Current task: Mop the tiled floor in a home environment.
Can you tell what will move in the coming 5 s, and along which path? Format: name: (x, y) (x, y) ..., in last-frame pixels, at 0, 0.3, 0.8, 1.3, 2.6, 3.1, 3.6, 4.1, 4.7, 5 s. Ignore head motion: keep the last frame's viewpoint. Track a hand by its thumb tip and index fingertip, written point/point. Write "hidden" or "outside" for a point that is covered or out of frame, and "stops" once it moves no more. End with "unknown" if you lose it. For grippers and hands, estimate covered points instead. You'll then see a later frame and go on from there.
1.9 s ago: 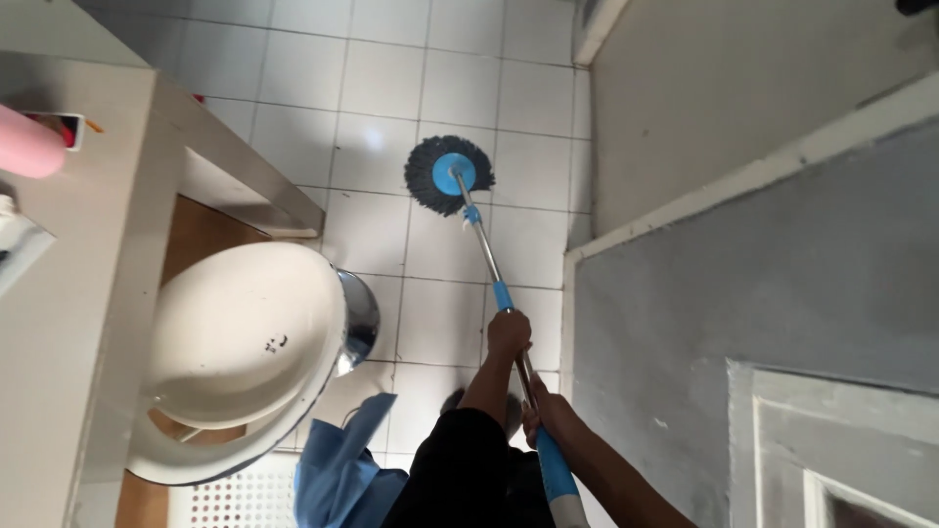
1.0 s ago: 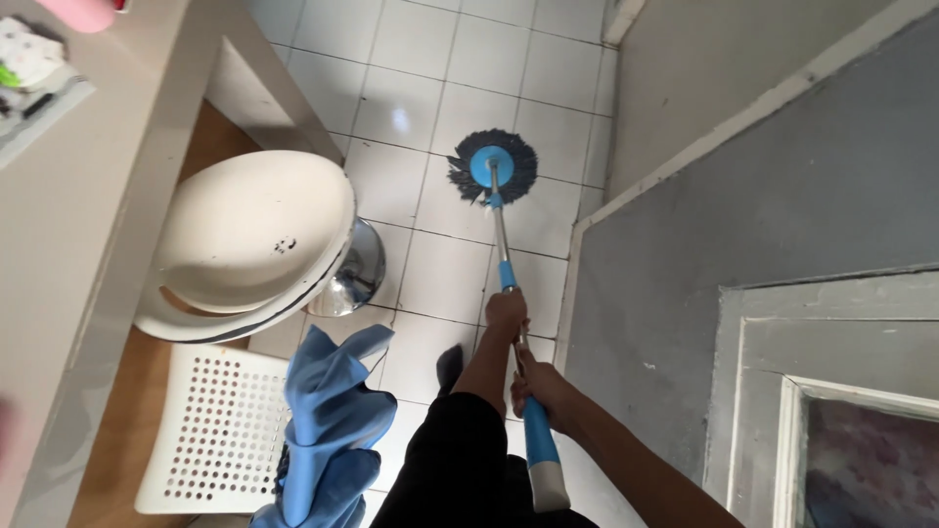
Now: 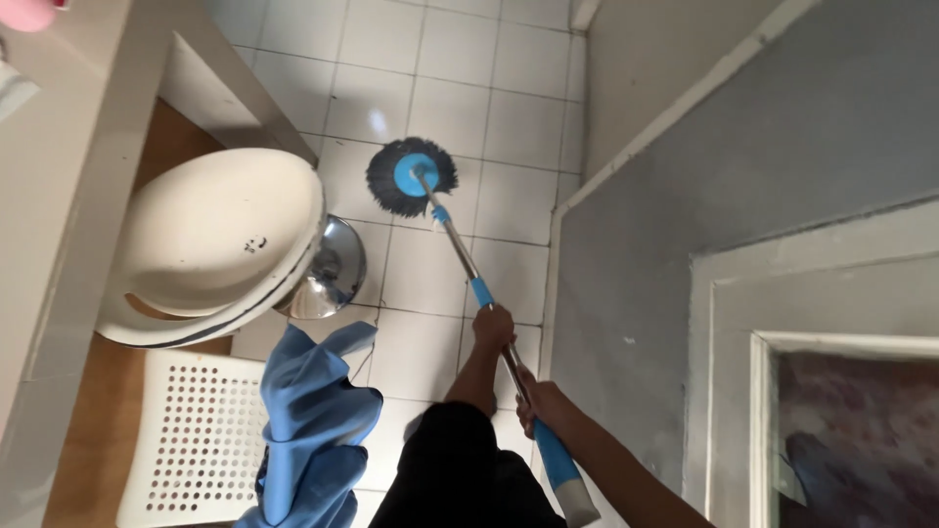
blue spin mop with metal handle: (480, 287) (527, 311) (456, 342) (374, 379) (461, 427) (376, 428) (443, 417) (505, 448) (413, 455) (408, 476)
left hand: (509, 315)/(500, 318) (541, 354)/(531, 350) (476, 363)/(474, 373) (408, 394)/(404, 402) (474, 429)/(473, 450) (399, 424)/(410, 444) (468, 433)/(458, 424) (521, 455)/(518, 474) (425, 442)/(428, 470) (424, 462)/(431, 486)
right hand: (517, 363)/(521, 403) (542, 394)/(523, 430) (450, 432)/(450, 477) (384, 476)/(391, 523) outside outside outside outside outside outside

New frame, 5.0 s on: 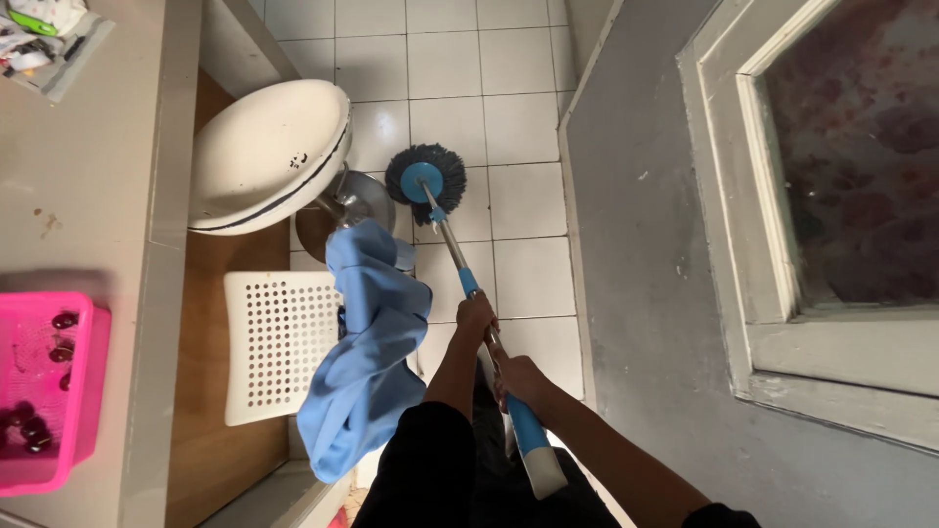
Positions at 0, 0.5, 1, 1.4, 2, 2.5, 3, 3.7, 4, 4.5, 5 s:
blue spin mop with metal handle: (467, 277) (551, 318) (567, 349) (490, 364) (511, 378) (569, 414) (473, 452) (549, 459) (547, 461) (460, 462) (529, 454)
left hand: (478, 288)/(488, 307) (561, 324)/(565, 345) (578, 367)/(582, 383) (507, 375)/(511, 392) (531, 390)/(531, 397) (589, 436)/(583, 450) (492, 452)/(499, 471) (565, 472)/(564, 479) (559, 479)/(562, 492) (483, 461)/(486, 476) (550, 472)/(544, 473)
right hand: (490, 342)/(499, 381) (580, 398)/(577, 437) (584, 433)/(585, 474) (503, 451)/(507, 495) (549, 468)/(552, 512) (587, 518)/outside outside outside outside outside outside

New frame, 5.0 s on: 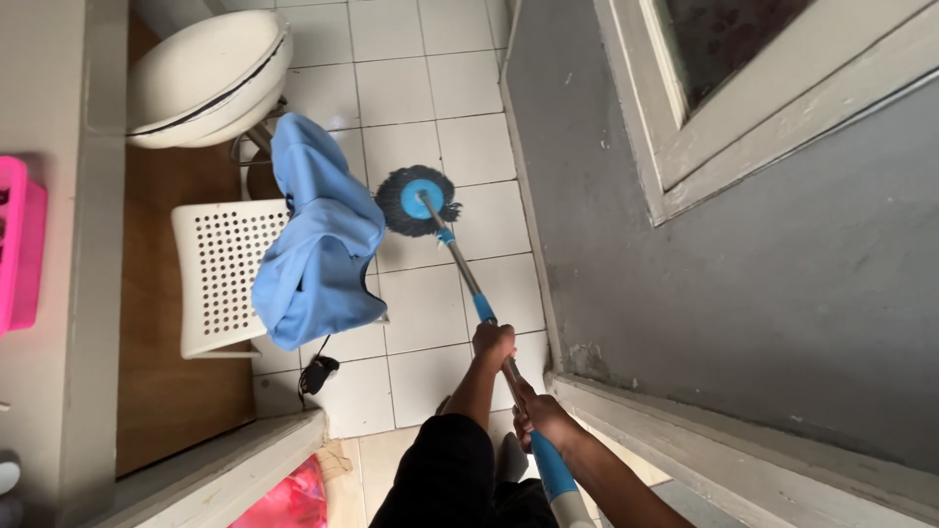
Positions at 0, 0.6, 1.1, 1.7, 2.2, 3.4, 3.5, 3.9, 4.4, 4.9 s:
blue spin mop with metal handle: (481, 304) (492, 299) (418, 317) (512, 345) (519, 382) (518, 443) (507, 449) (450, 460) (505, 425) (539, 431)
left hand: (505, 329)/(500, 336) (509, 326)/(510, 338) (444, 335)/(447, 348) (529, 368)/(527, 371) (534, 383)/(541, 407) (537, 441)/(543, 467) (522, 443)/(531, 470) (467, 451)/(478, 476) (520, 427)/(528, 442) (553, 440)/(555, 458)
right hand: (520, 378)/(519, 413) (501, 370)/(507, 410) (439, 391)/(452, 424) (542, 431)/(536, 469) (549, 470)/(568, 513) outside outside outside (552, 523)/outside (559, 518)/outside

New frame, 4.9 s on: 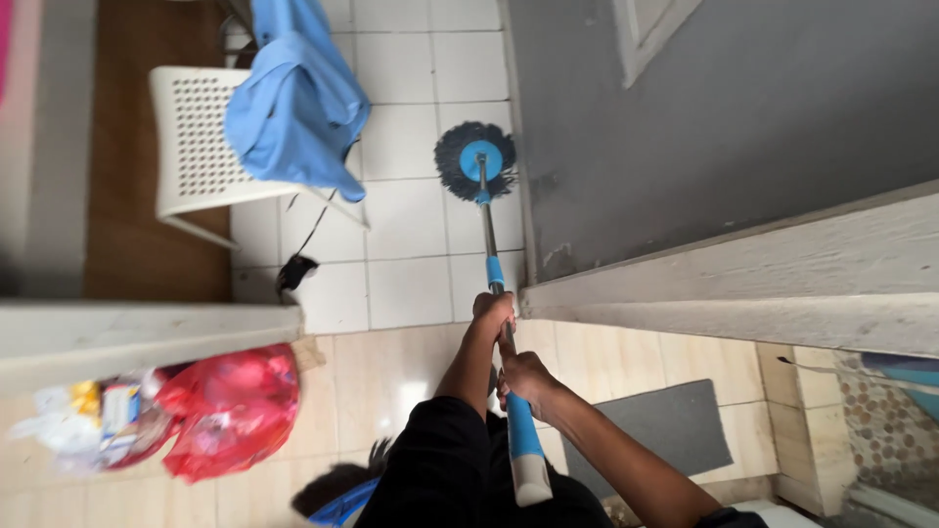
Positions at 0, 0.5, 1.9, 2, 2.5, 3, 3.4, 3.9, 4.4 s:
blue spin mop with metal handle: (494, 270) (421, 306) (391, 386) (401, 384) (512, 371) (430, 393) (454, 378) (491, 385) (426, 360)
left hand: (510, 294)/(510, 310) (447, 329)/(451, 342) (425, 397)/(430, 405) (434, 400)/(438, 406) (535, 399)/(529, 397) (451, 409)/(452, 417) (489, 398)/(490, 405) (518, 389)/(519, 398) (457, 364)/(457, 369)
right hand: (502, 329)/(505, 377) (441, 377)/(453, 417) (409, 472)/(417, 518) (418, 465)/(429, 518) (544, 458)/(541, 497) (432, 479)/(436, 526) (496, 463)/(499, 504) (523, 475)/(528, 514) (406, 451)/(418, 475)

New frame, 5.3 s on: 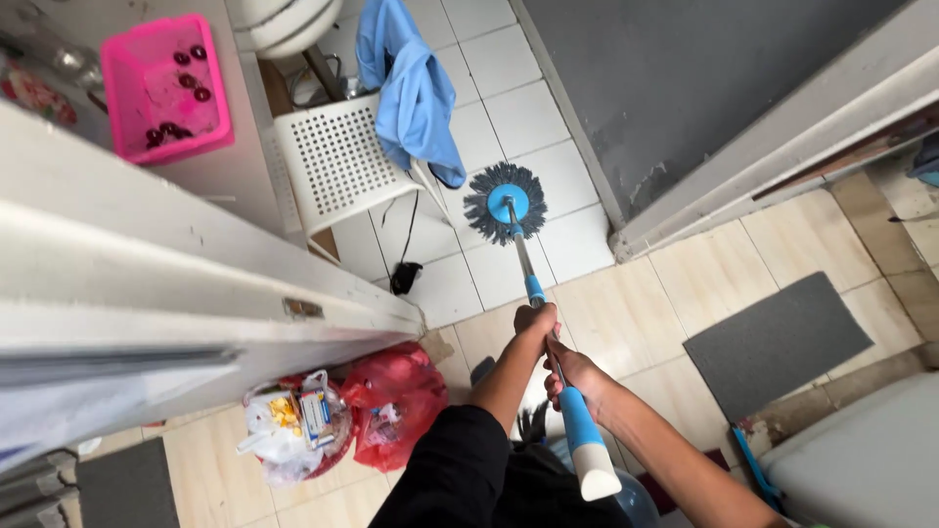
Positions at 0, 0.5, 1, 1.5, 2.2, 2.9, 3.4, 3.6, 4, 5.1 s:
blue spin mop with metal handle: (533, 286) (532, 349) (527, 302) (529, 355) (526, 377) (594, 526) outside (541, 497) (490, 490) outside
left hand: (551, 309)/(554, 320) (554, 373)/(555, 379) (546, 327)/(544, 334) (550, 375)/(549, 384) (531, 411)/(528, 412) outside outside (523, 525)/(519, 522) (478, 524)/(475, 527) outside
right hand: (553, 335)/(549, 365) (556, 416)/(557, 449) (548, 359)/(541, 387) (544, 421)/(546, 459) (521, 448)/(507, 475) outside outside outside outside outside

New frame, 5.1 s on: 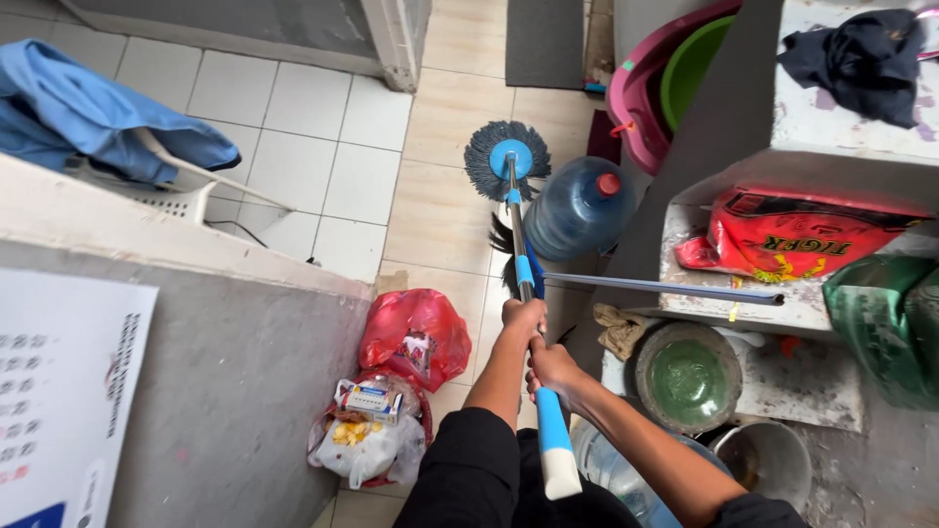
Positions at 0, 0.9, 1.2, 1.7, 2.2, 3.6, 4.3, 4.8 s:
blue spin mop with metal handle: (524, 270) (408, 374) (453, 386) (436, 388) (378, 350) (365, 112) (434, 166) (397, 124)
left hand: (541, 306)/(540, 310) (436, 403)/(441, 404) (478, 415)/(481, 418) (459, 416)/(457, 419) (419, 371)/(416, 375) (409, 143)/(414, 149) (476, 186)/(478, 192) (442, 145)/(448, 151)
right hand: (532, 333)/(532, 364) (429, 454)/(430, 491) (476, 469)/(467, 502) (436, 468)/(432, 505) (400, 420)/(405, 456) (398, 127)/(415, 152) (481, 186)/(501, 213) (441, 136)/(464, 161)

